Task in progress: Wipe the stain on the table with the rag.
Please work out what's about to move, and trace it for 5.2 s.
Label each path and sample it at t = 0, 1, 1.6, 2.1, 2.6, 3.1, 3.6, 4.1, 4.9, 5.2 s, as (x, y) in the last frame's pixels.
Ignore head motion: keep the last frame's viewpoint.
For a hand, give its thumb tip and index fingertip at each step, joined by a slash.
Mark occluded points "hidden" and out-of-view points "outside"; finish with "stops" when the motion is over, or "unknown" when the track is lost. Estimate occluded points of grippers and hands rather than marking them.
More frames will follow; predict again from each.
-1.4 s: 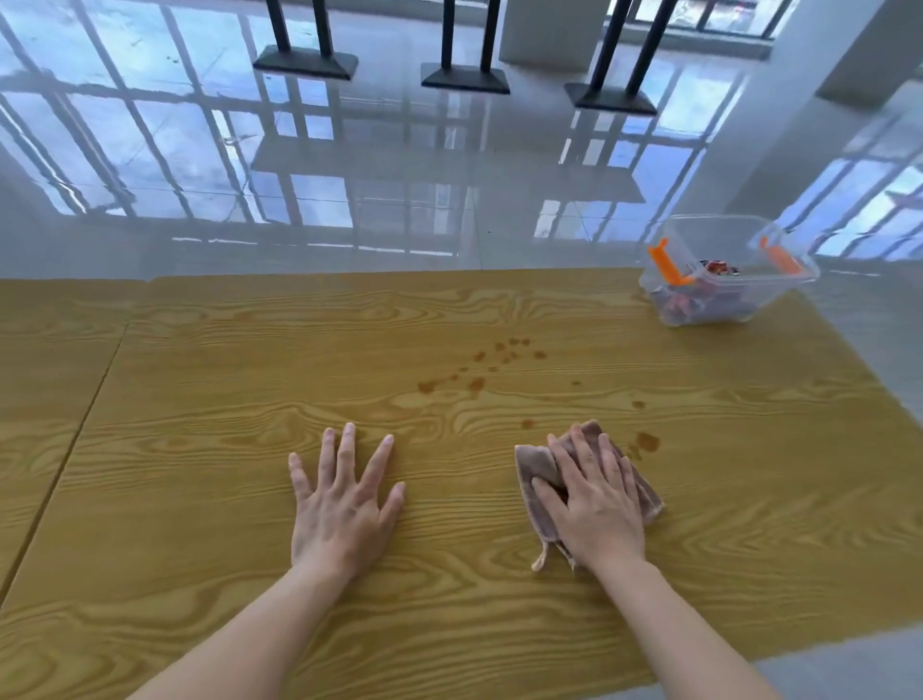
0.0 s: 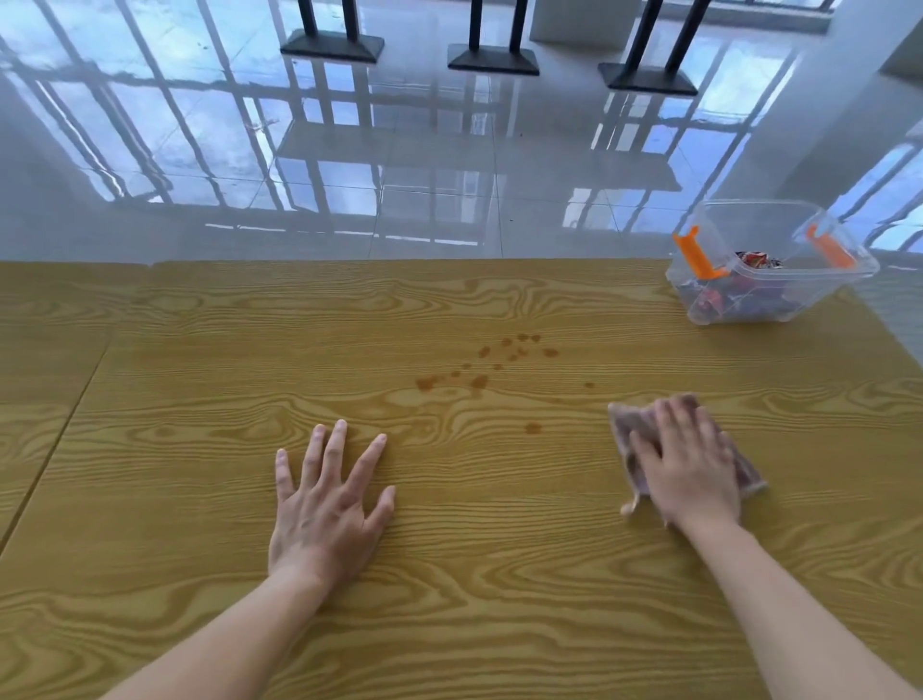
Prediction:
gray-brown rag: (681, 458) (600, 407) (575, 365) (553, 343) (533, 338) (535, 364) (504, 360) (495, 374) (499, 455) (403, 397)
left hand: (391, 485)/(378, 432) (390, 487)/(379, 435) (388, 490)/(378, 437) (387, 490)/(377, 437) (389, 490)/(379, 438) (387, 492)/(377, 439) (387, 489)/(378, 436) (390, 487)/(379, 435) (318, 494)/(306, 440) (316, 495)/(303, 441)
right hand: (642, 431)/(667, 398) (561, 386)/(585, 354) (541, 348)/(552, 320) (515, 325)/(533, 301) (494, 318)/(513, 295) (494, 347)/(515, 321) (462, 346)/(481, 316) (449, 358)/(471, 327) (458, 474)/(459, 423) (350, 398)/(367, 357)

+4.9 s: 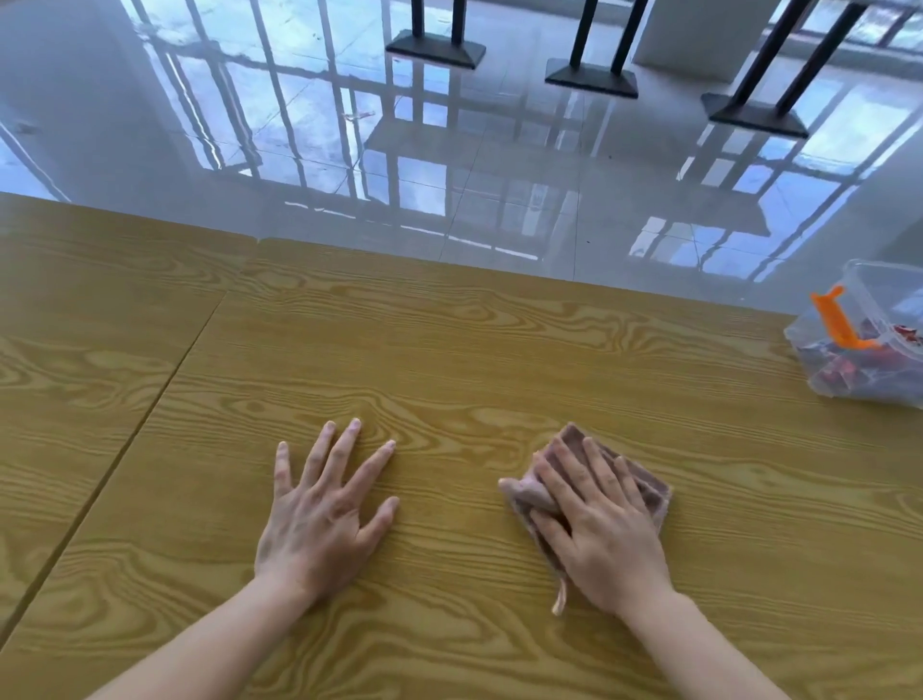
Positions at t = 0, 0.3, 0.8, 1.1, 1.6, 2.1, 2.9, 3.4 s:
gray-brown rag: (587, 501) (489, 417) (595, 495) (676, 459) (560, 400) (523, 415) (361, 446) (319, 390)
left hand: (393, 501)/(387, 442) (390, 502)/(384, 442) (386, 506)/(381, 447) (386, 505)/(383, 446) (390, 511)/(385, 451) (299, 477)/(305, 430) (336, 489)/(338, 438) (309, 431)/(294, 380)
right hand: (540, 511)/(544, 456) (438, 407)/(457, 367) (547, 494)/(560, 443) (627, 427)/(658, 397) (513, 379)/(535, 345) (488, 411)/(503, 367) (365, 493)/(372, 429) (317, 417)/(319, 362)

